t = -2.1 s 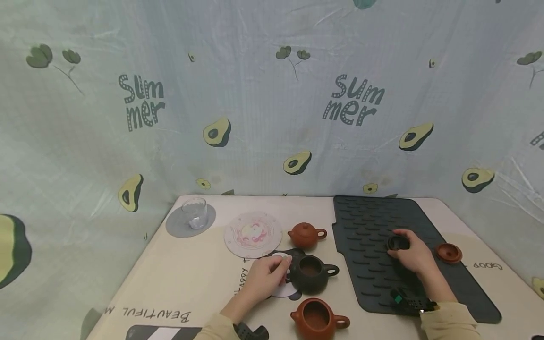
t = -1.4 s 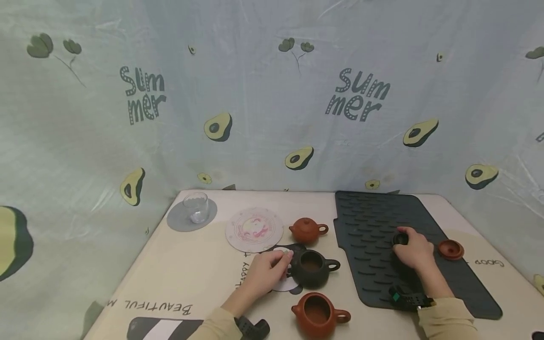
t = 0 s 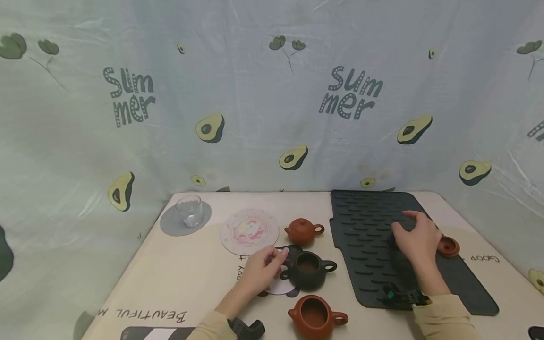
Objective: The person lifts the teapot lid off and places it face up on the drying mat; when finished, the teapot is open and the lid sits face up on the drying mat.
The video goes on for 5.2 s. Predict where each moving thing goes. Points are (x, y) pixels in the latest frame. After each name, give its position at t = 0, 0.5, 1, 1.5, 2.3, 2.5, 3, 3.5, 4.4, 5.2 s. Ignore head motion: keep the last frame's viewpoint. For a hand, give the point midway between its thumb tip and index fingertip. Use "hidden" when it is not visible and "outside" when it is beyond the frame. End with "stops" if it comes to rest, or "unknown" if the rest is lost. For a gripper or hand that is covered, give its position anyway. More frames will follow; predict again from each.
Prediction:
left hand: (282, 257) (284, 245) (284, 233) stops
right hand: (398, 217) (346, 215) (306, 216) (296, 223) (296, 224) (296, 224) (296, 224) (295, 225) (294, 222) (298, 211)

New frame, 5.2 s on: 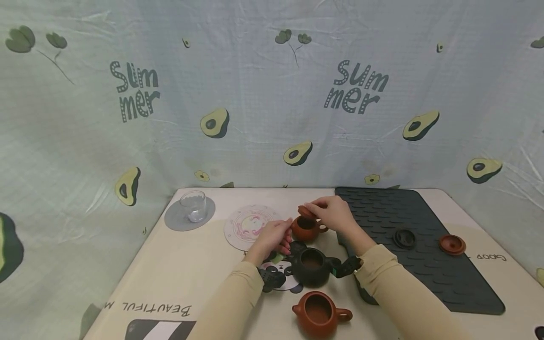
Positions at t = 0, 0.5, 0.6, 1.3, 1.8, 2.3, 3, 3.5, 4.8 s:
red clay teapot lid: (307, 212) (304, 212) (304, 211) (307, 211) (312, 212) (314, 214) (323, 213) (341, 220) (362, 228)
right hand: (303, 207) (302, 207) (303, 207) (306, 207) (309, 208) (312, 205) (311, 215) (328, 220) (352, 229)

